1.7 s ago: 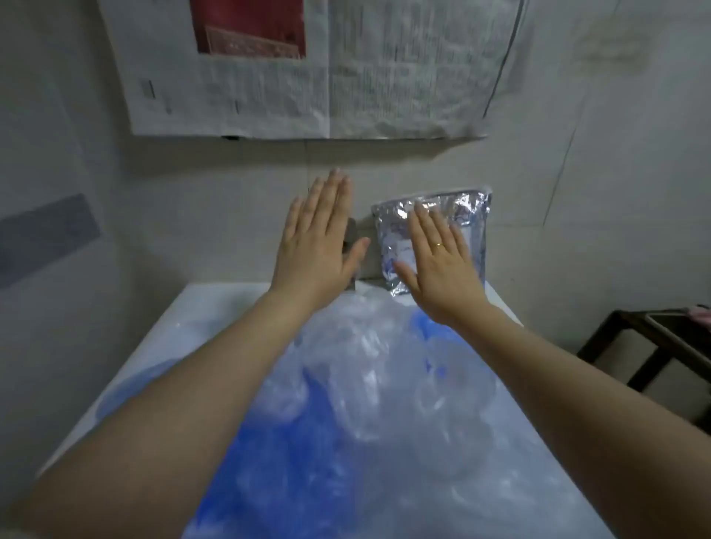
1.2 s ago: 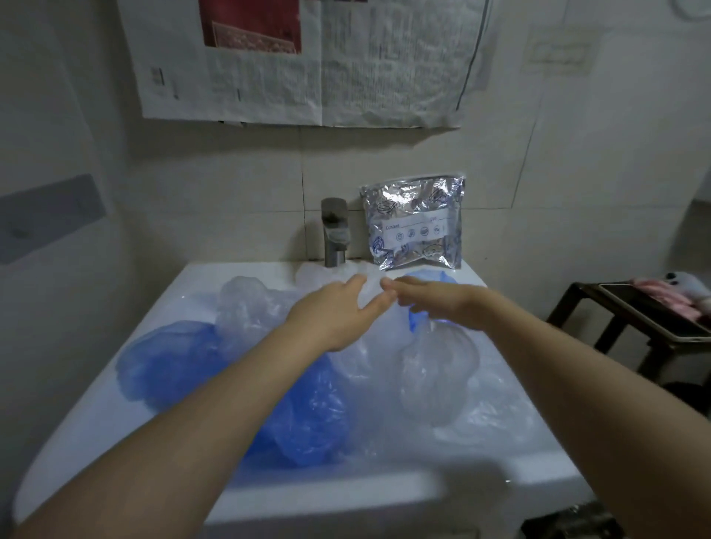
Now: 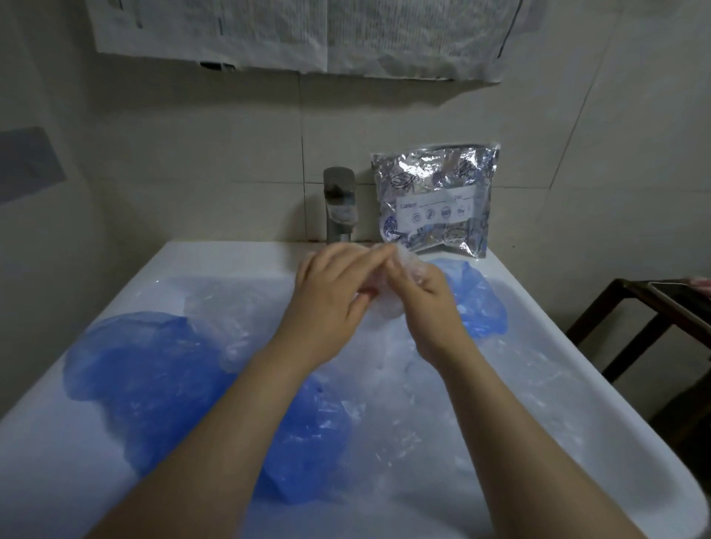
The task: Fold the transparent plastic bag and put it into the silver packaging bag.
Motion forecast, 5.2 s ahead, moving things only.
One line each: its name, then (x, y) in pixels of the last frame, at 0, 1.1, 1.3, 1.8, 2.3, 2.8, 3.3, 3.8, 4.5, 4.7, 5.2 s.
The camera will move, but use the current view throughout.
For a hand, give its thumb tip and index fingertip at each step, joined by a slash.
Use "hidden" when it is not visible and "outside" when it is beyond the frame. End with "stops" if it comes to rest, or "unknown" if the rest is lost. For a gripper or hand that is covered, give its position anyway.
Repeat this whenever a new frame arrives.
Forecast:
transparent plastic bag: (389, 276) (338, 278) (360, 286) (344, 299) (350, 289) (352, 281) (362, 248) (318, 217) (374, 227) (384, 235) (375, 231)
left hand: (373, 285)/(388, 241) (307, 243)/(313, 241) (348, 299)/(356, 280) (281, 266)/(288, 261) (279, 253)/(299, 249) (277, 246)/(296, 238) (337, 247)/(373, 272) (278, 239)/(298, 237) (341, 270)/(344, 282) (331, 282)/(341, 275) (307, 297)/(313, 292)
right hand: (380, 259)/(367, 277) (369, 303)/(362, 301) (398, 280)/(394, 250) (382, 282)/(374, 273) (431, 276)/(430, 270) (417, 259)/(413, 265) (332, 292)/(318, 293) (344, 282)/(371, 236) (356, 296)/(360, 292) (383, 284)/(377, 295) (392, 291)/(374, 276)

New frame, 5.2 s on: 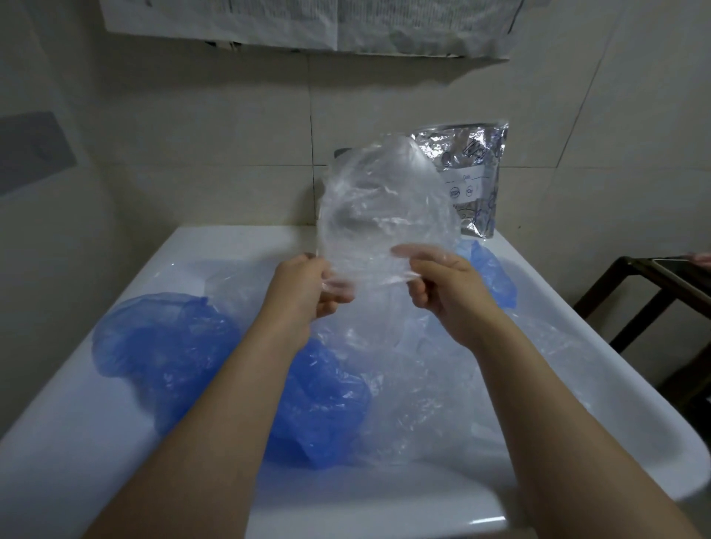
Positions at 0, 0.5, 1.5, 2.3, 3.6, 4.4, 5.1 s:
transparent plastic bag: (387, 211) (393, 210) (398, 215) (391, 276) (380, 277) (396, 275) (384, 278)
left hand: (324, 275)/(331, 269) (343, 262)/(360, 248) (334, 265)/(336, 249) (358, 271)/(358, 248) (362, 275)/(349, 264) (343, 275)/(368, 263) (358, 279)/(363, 253)
right hand: (408, 268)/(391, 253) (407, 252)/(408, 249) (420, 252)/(424, 264) (429, 272)/(427, 256) (407, 279)/(408, 265) (443, 268)/(437, 247) (414, 278)/(411, 275)

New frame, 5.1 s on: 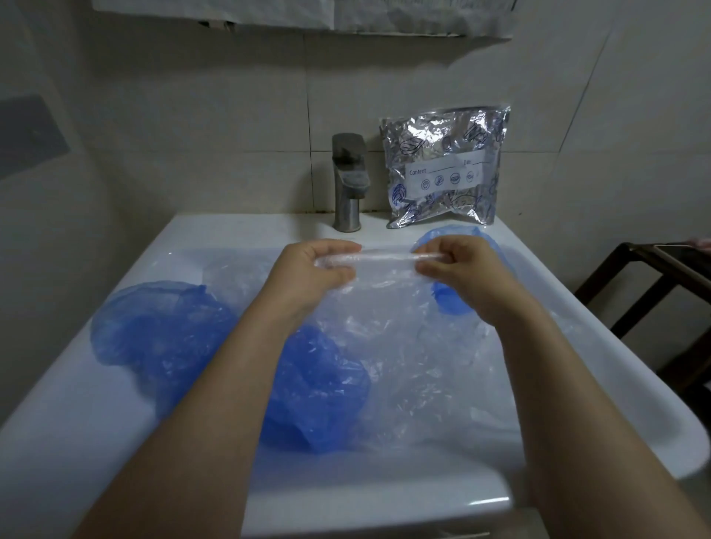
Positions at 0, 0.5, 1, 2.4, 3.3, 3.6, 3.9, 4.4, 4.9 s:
transparent plastic bag: (383, 264) (395, 259) (387, 274) (372, 249) (336, 235) (338, 232) (361, 244) (363, 273) (355, 248)
left hand: (357, 266)/(361, 239) (355, 247)/(366, 248) (371, 255)/(358, 276) (351, 253)/(336, 242) (341, 245)/(350, 246) (345, 250)/(351, 253) (369, 252)/(374, 266) (351, 267)/(361, 263) (354, 258)/(367, 260)
right hand: (414, 264)/(411, 262) (435, 253)/(424, 246) (405, 264)/(415, 271) (430, 253)/(422, 253) (358, 284)/(351, 287) (368, 268)/(364, 277) (368, 268)/(392, 286) (355, 291)/(345, 253) (357, 274)/(366, 280)

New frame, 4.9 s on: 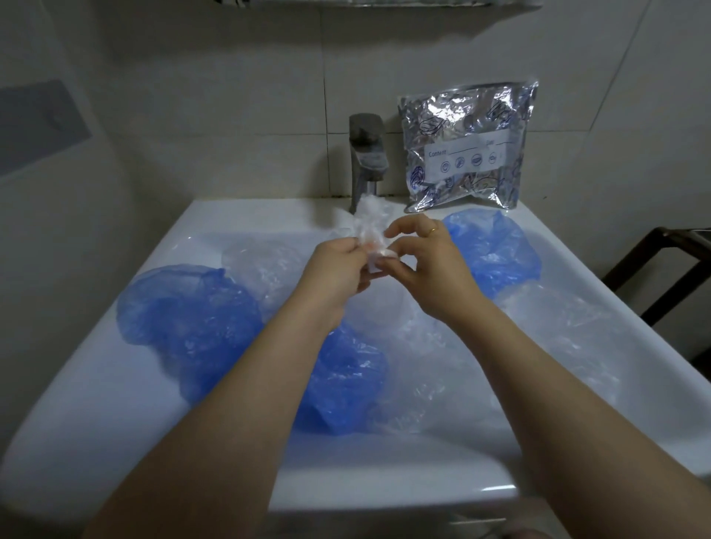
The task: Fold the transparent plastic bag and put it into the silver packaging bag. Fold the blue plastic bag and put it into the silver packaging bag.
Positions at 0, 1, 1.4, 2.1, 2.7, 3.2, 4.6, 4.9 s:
transparent plastic bag: (372, 231) (394, 257) (392, 249) (388, 266) (461, 164) (484, 61) hidden hidden
silver foil packaging bag: (467, 146) (467, 146) (467, 146) (467, 146) (467, 146) (466, 145) (461, 101) (470, 129)
left hand: (371, 242)/(385, 243) (394, 267)/(386, 253) (376, 262)/(398, 246) (382, 269)/(390, 256) (435, 169)/(448, 166) (419, 111)/(417, 95) (425, 92)/(419, 109) (403, 110)/(396, 121)
right hand: (375, 258)/(383, 264) (386, 269)/(384, 254) (386, 264)/(385, 246) (378, 278)/(379, 257) (450, 177)/(446, 161) (480, 59)/(479, 47) (452, 111)/(449, 128) (475, 60)/(473, 66)

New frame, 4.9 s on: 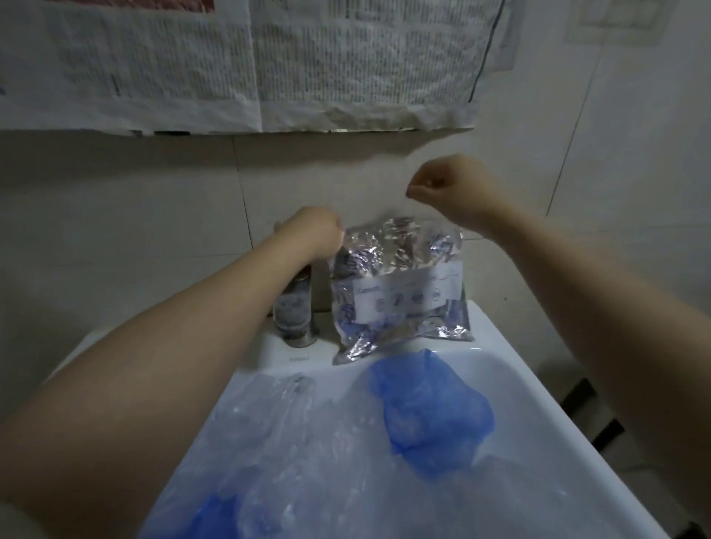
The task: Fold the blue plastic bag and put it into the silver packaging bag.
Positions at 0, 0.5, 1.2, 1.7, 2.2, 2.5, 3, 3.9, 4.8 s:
silver foil packaging bag: (400, 289) outside stops
blue plastic bag: (431, 411) (426, 411) (300, 416) (312, 432) (323, 436) (265, 468) (273, 452) (285, 490) (283, 479)
left hand: (338, 226)/(334, 234) (357, 208)/(358, 185) (260, 336)/(267, 352) (233, 351)/(273, 367) (284, 382)/(285, 396) (268, 377)/(263, 393) (250, 372)/(241, 381) (248, 396)/(224, 416) (202, 379)/(207, 389)
right hand: (408, 185)/(407, 188) (423, 365)/(421, 361) (342, 327)/(352, 307) (362, 370)/(350, 377) (387, 388)/(383, 398) (284, 432)/(278, 399) (340, 399)/(329, 362) (357, 405)/(366, 391) (379, 362)/(364, 384)

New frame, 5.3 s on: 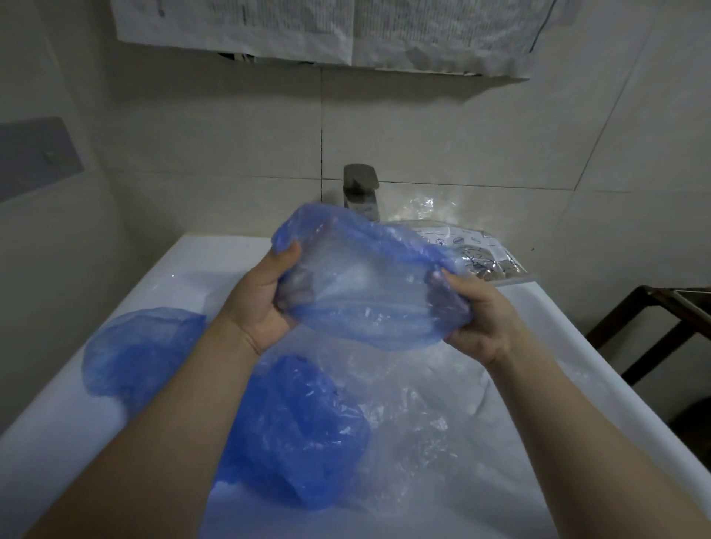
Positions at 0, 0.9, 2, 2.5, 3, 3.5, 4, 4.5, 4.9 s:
blue plastic bag: (369, 278) (422, 243) (412, 251) (394, 261) (392, 269) (411, 252) (409, 271) (402, 304) (391, 282)
left hand: (312, 244)/(325, 237) (373, 274)/(379, 278) (351, 235)/(370, 262) (342, 270)/(347, 267) (329, 279)/(339, 284) (354, 276)/(363, 260) (351, 276)/(362, 266) (375, 270)/(340, 304) (363, 276)/(356, 247)
right hand: (438, 283)/(422, 269) (359, 330)/(348, 296) (411, 272)/(414, 271) (410, 288)/(404, 293) (411, 302)/(407, 290) (419, 286)/(423, 269) (439, 295)/(459, 278) (439, 269)/(449, 302) (433, 281)/(442, 261)

